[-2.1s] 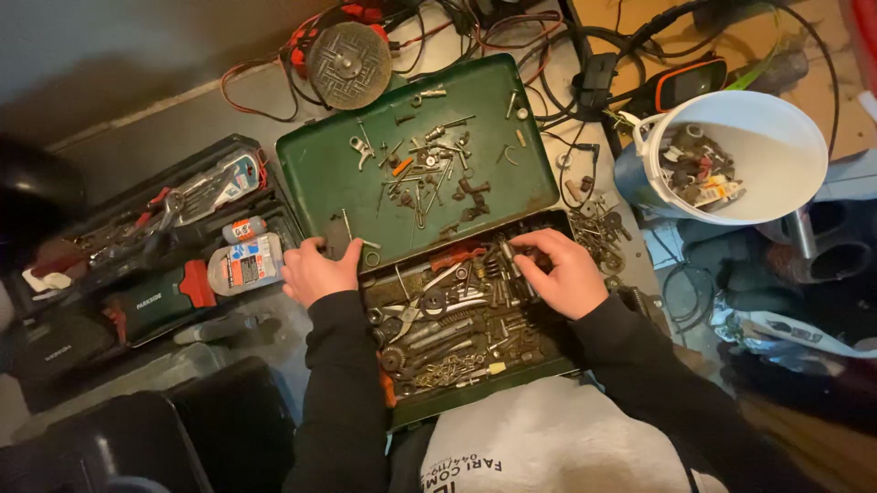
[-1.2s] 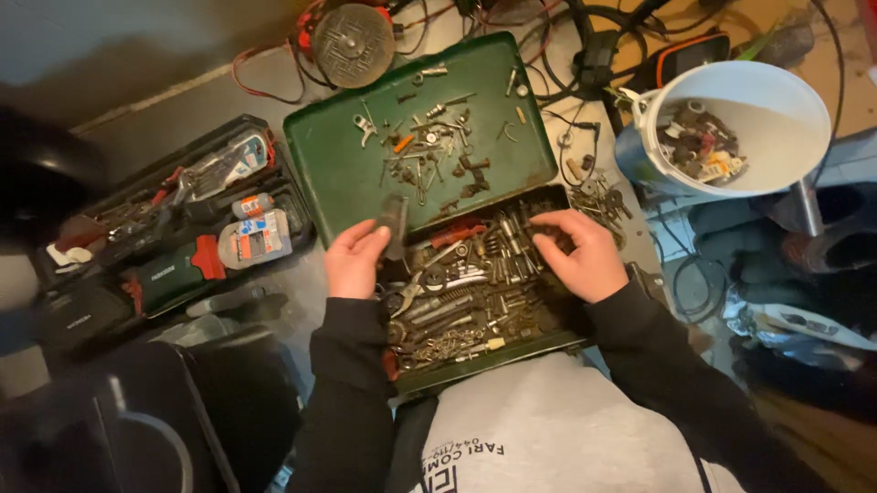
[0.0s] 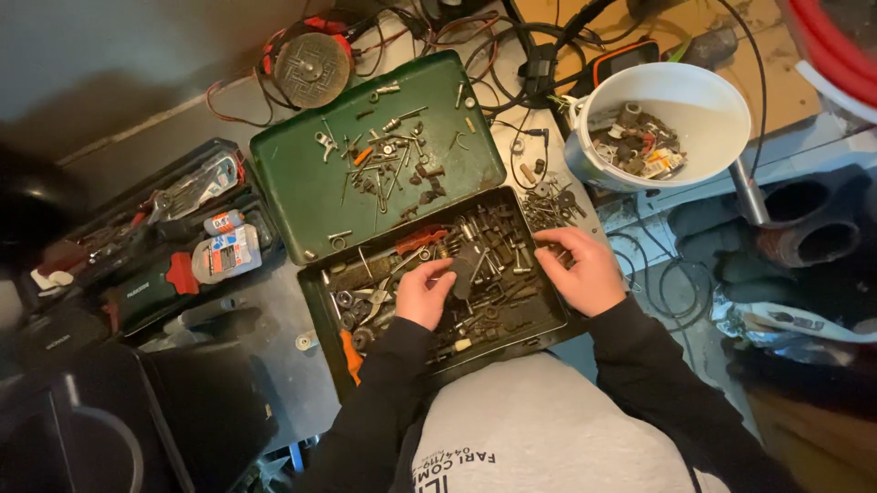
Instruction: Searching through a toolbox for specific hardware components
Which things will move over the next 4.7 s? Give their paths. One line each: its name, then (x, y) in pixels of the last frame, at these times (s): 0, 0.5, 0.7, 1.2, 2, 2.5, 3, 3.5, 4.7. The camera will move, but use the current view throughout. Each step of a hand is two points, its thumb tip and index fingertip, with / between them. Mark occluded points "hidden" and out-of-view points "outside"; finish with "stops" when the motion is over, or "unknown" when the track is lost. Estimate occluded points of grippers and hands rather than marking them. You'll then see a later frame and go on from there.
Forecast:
black hex key holder: (465, 268) (410, 254) (397, 249) (386, 241) (433, 249) (437, 254) (430, 249) (425, 245) (381, 235)
thin metal hex key: (412, 112) (412, 112) (414, 117) (425, 116) (458, 220) (453, 230) (434, 236) hidden hidden
left hand: (452, 278)/(448, 262) (396, 263)/(391, 250) (382, 256)/(378, 241) (371, 249)/(364, 234) (415, 264)/(409, 242) (420, 269)/(414, 247) (414, 262)/(410, 241) (413, 259)/(406, 238) (365, 247)/(358, 234)
right hand: (544, 248)/(538, 233) (455, 150)/(455, 136) (436, 127)/(430, 108) (440, 111)/(441, 108) (474, 203)/(473, 195) (465, 220)/(458, 210) (446, 224)/(434, 224) (433, 217)/(420, 213) (436, 145)/(436, 131)

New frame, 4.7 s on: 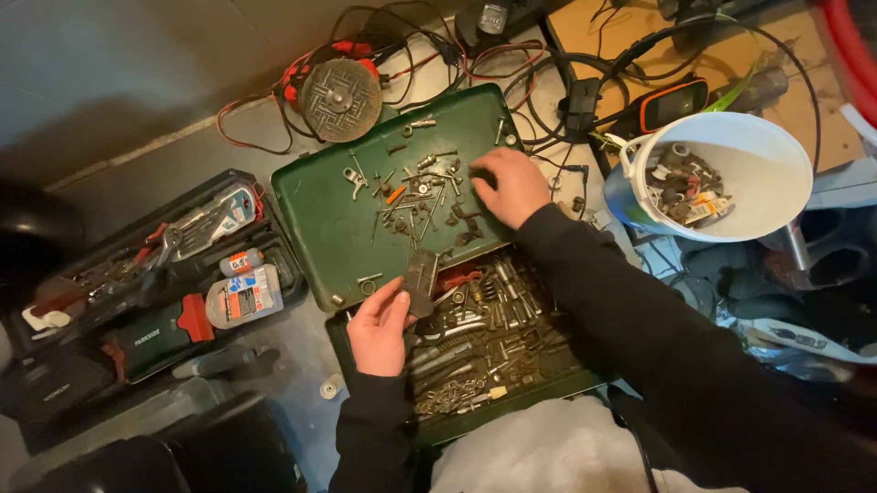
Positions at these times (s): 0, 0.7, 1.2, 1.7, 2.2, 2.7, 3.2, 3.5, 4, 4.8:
black hex key holder: (421, 282) (415, 279) (416, 281) (441, 308) (445, 315) (442, 315) (419, 310) (392, 307) (371, 307) (371, 310)
left hand: (405, 296)/(395, 280) (399, 294)/(389, 278) (404, 296)/(394, 279) (431, 322)/(421, 302) (437, 329)/(426, 309) (431, 326)/(423, 307) (407, 321)/(399, 303) (377, 321)/(368, 305) (357, 319)/(348, 306) (354, 326)/(347, 309)
right hand: (475, 183)/(475, 168) (455, 159)/(457, 150) (474, 196)/(467, 188) (473, 305)/(465, 304) (474, 314)/(467, 313) (467, 309)/(460, 311) (443, 299)/(433, 301) (448, 235)/(440, 225) (429, 210)/(428, 202) (450, 215)/(448, 201)

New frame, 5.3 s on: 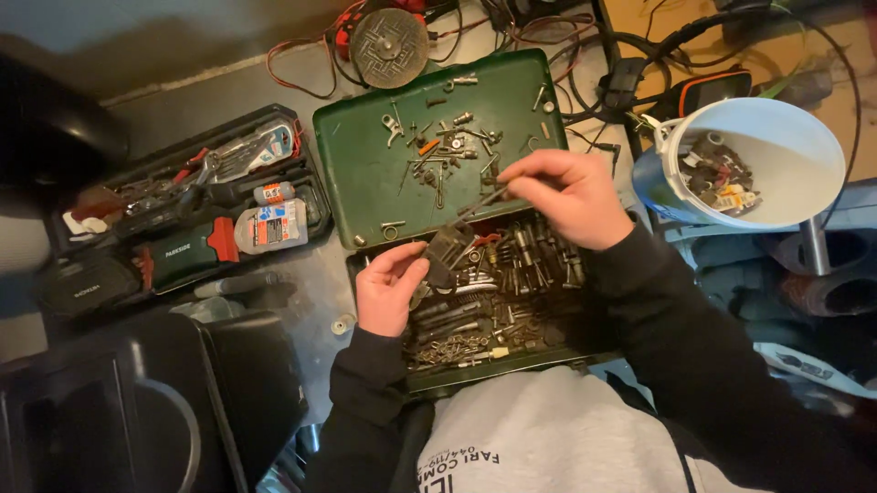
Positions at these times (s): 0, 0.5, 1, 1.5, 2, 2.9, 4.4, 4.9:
black hex key holder: (447, 253) (461, 266) (467, 269) (466, 269) (465, 266) (458, 255) (434, 245) (401, 239)
long dark hex key: (481, 204) (495, 241) (496, 254) (491, 254) (488, 251) hidden hidden hidden
left hand: (429, 263)/(421, 244) (439, 276)/(432, 258) (444, 280)/(437, 264) (443, 279)/(436, 263) (442, 275)/(436, 257) (444, 258)/(435, 241) (422, 258)/(411, 242) (388, 253)/(378, 241)
right hand: (505, 185)/(499, 177) (521, 215)/(515, 214) (513, 234)/(507, 233) (511, 231)/(504, 232) (504, 229)/(498, 230) (494, 236)/(472, 233) (493, 205)/(483, 193) (435, 169)/(436, 161)

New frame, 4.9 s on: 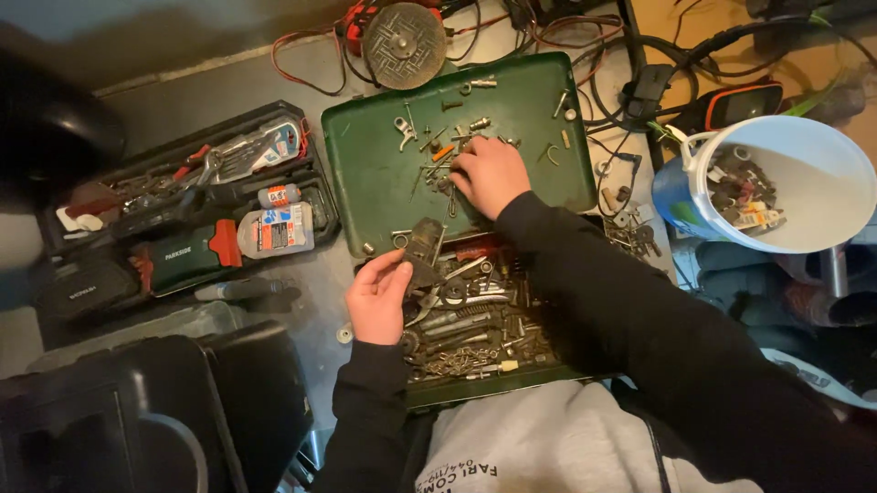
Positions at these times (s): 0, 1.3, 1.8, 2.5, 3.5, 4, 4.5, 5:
black hex key holder: (422, 251) (461, 266) (497, 287) (500, 295) (471, 271) (431, 270) (425, 263) (430, 261)
short dark hex key: hidden (502, 233) (534, 285) (536, 298) hidden hidden hidden hidden
left hand: (409, 266)/(398, 252) (443, 280)/(433, 263) (478, 301)/(470, 285) (479, 310)/(471, 293) (455, 286)/(446, 268) (416, 280)/(406, 264) stops
right hand: (456, 177)/(458, 169) (524, 227)/(517, 224) (551, 274)/(549, 282) (552, 289)/(546, 296) (536, 266)/(512, 242) (488, 198)/(482, 183) (468, 199)/(465, 185) (472, 206)/(464, 192)

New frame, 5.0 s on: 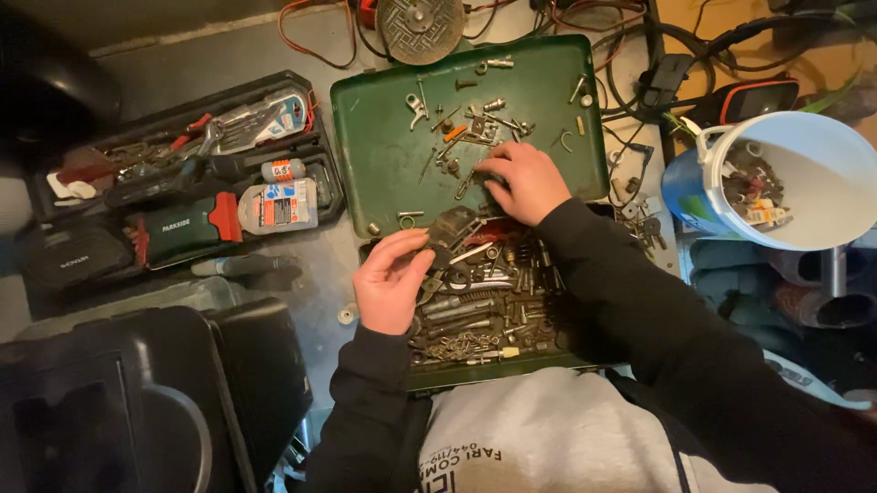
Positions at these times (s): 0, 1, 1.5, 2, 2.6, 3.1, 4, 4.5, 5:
black hex key holder: (449, 236) (456, 235) (445, 231) (446, 232) (450, 231) (459, 233) (460, 239) (462, 233) (435, 225)
left hand: (431, 252)/(425, 240) (440, 252)/(436, 238) (428, 248)/(416, 234) (429, 250)/(417, 235) (436, 250)/(426, 237) (442, 252)/(434, 238) (442, 254)/(438, 240) (444, 247)/(434, 233) (420, 238)/(410, 224)
right hand: (488, 185)/(481, 170) (492, 213)/(493, 217) (509, 222)/(502, 217) (494, 225)/(490, 227) (485, 221)/(487, 227) (483, 221)/(497, 205) (491, 225)/(492, 216) (515, 194)/(516, 178) (536, 177)/(539, 166)

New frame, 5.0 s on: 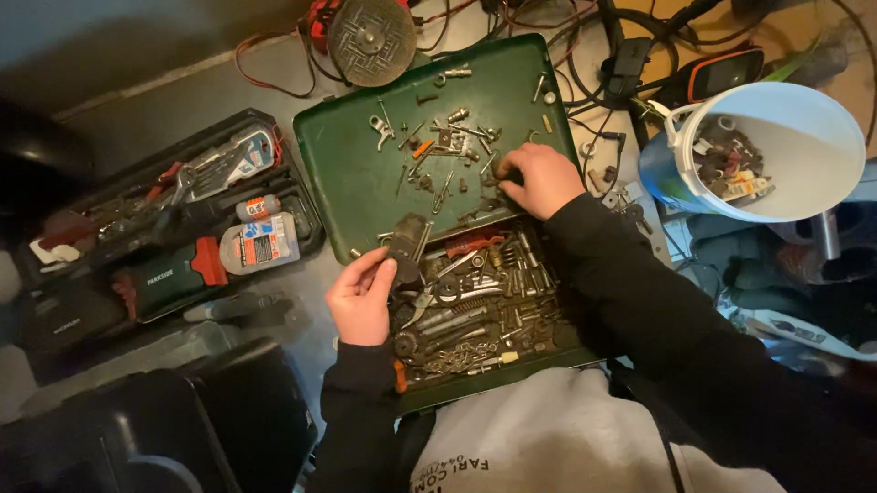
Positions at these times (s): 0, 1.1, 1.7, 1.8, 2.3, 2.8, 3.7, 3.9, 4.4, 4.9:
black hex key holder: (407, 248) (465, 287) (452, 299) (445, 300) (422, 293) (410, 287) (395, 268) (396, 269) (420, 270) (448, 280)
small rusty bolt: (499, 178) (514, 234) (537, 178) (533, 181) hidden hidden hidden hidden hidden hidden
small dark hex key: hidden hidden hidden hidden hidden hidden hidden hidden (437, 209) (452, 249)
left hand: (393, 263)/(381, 251) (448, 301)/(439, 287) (436, 311)/(428, 297) (435, 313)/(423, 300) (408, 306)/(399, 293) (397, 297)/(386, 285) (384, 285)/(371, 272) (383, 285)/(371, 271) (407, 286)/(395, 273) (432, 295)/(421, 281)
right hand: (504, 186)/(506, 174) (523, 228)/(521, 216) (531, 183)/(535, 172) (530, 187)/(533, 178) (458, 196)/(452, 181) (449, 196)/(446, 186) (412, 166)/(411, 167) (413, 172)/(419, 166) (434, 218)/(430, 188) (473, 252)/(471, 236)

